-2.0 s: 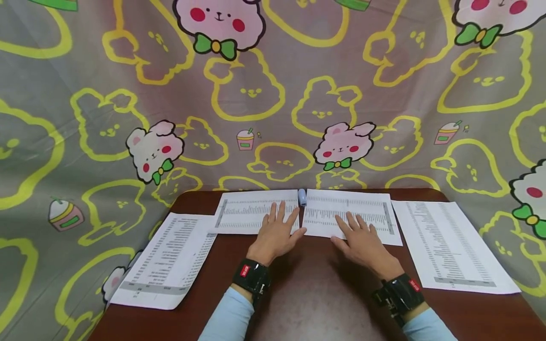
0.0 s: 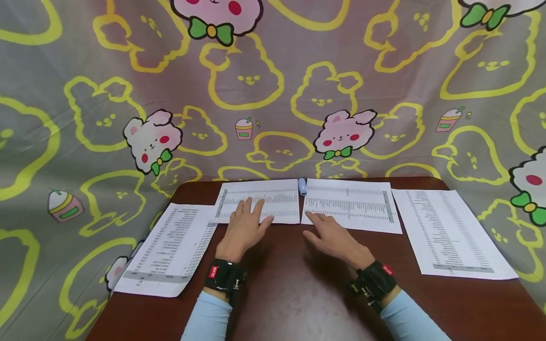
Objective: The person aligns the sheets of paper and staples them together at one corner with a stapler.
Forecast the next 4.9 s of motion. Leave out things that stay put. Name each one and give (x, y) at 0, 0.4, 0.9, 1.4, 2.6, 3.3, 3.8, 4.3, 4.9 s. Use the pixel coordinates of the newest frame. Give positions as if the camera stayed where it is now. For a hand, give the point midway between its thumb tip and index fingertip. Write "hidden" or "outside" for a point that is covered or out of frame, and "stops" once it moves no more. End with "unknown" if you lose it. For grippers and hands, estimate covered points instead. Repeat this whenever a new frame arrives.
left hand: (256, 207) (245, 209) (227, 207) (211, 210) (180, 223) (152, 238) (132, 246) (120, 259) (118, 266)
right hand: (292, 221) (281, 226) (272, 231) (260, 232) (242, 244) (238, 250) (232, 254) (225, 254) (218, 261)

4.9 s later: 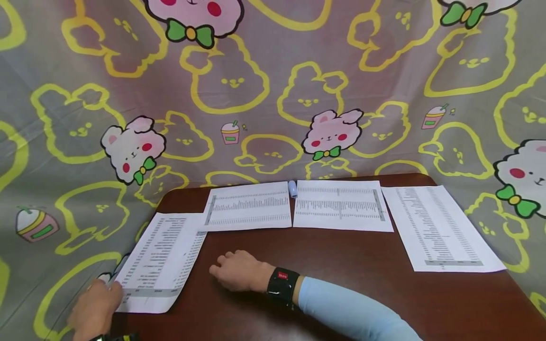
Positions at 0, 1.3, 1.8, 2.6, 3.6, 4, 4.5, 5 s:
printed paper sheet: (159, 261) hidden (158, 261) (159, 259) (154, 260) (138, 252) (120, 237) (147, 220)
right hand: (209, 271) (179, 292) (167, 294) (173, 294) (164, 288) (162, 258) (154, 227) (165, 205)

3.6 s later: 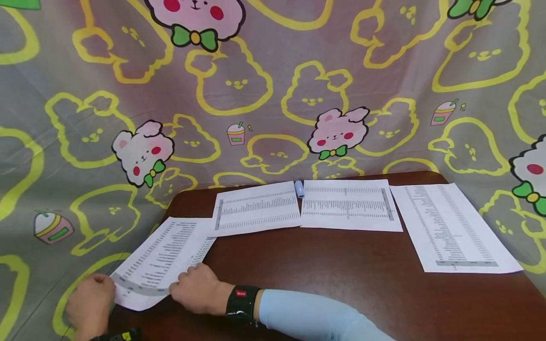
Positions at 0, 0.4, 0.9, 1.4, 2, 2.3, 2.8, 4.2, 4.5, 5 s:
printed paper sheet: (164, 260) (149, 253) (131, 239) (156, 221) (200, 214) (212, 208) (239, 209) (262, 196) (272, 195) (285, 180)
left hand: (98, 278) (79, 261) (52, 236) (78, 217) (118, 197) (138, 194) (170, 188) (244, 148) (234, 163) (219, 163)
right hand: (174, 288) (172, 258) (163, 229) (173, 207) (209, 176) (227, 168) (252, 158) (259, 164) (279, 152) (299, 141)

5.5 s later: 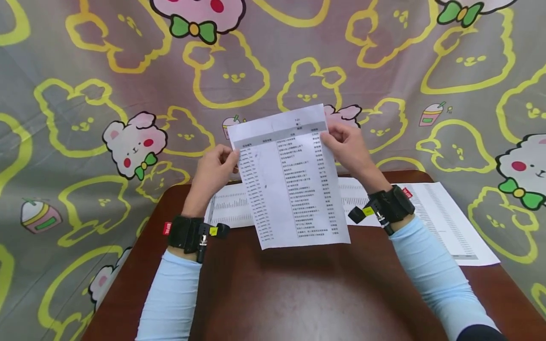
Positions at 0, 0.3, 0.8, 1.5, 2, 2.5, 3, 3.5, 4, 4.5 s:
printed paper sheet: (290, 180) (297, 184) (303, 198) (314, 219) (316, 234) (317, 243) (314, 253) (315, 264) (316, 269) (318, 272)
left hand: (227, 156) (234, 159) (239, 162) (250, 178) (252, 191) (251, 200) (253, 211) (254, 223) (256, 229) (258, 234)
right hand: (306, 137) (313, 140) (323, 155) (331, 175) (331, 188) (330, 197) (329, 209) (327, 219) (327, 226) (329, 230)

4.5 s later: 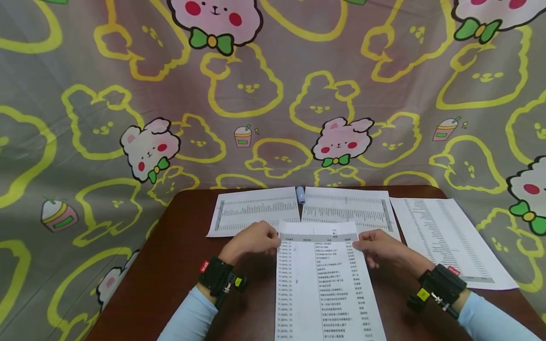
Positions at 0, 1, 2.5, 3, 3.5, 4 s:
left hand: (265, 244) (269, 252) (267, 251) (259, 241) (252, 232) (244, 221)
right hand: (337, 243) (337, 254) (336, 254) (338, 248) (333, 234) (320, 220)

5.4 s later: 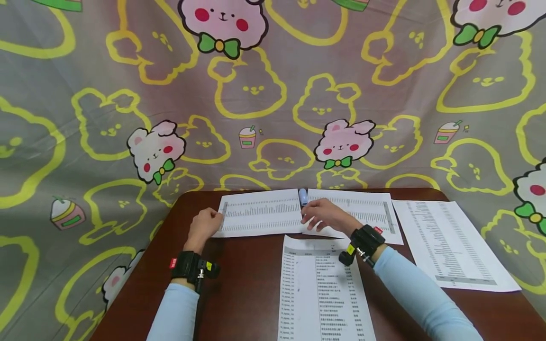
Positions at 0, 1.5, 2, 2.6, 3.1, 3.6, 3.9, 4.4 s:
left hand: (210, 214) (203, 221) (205, 222) (204, 222) (204, 224) (204, 227) stops

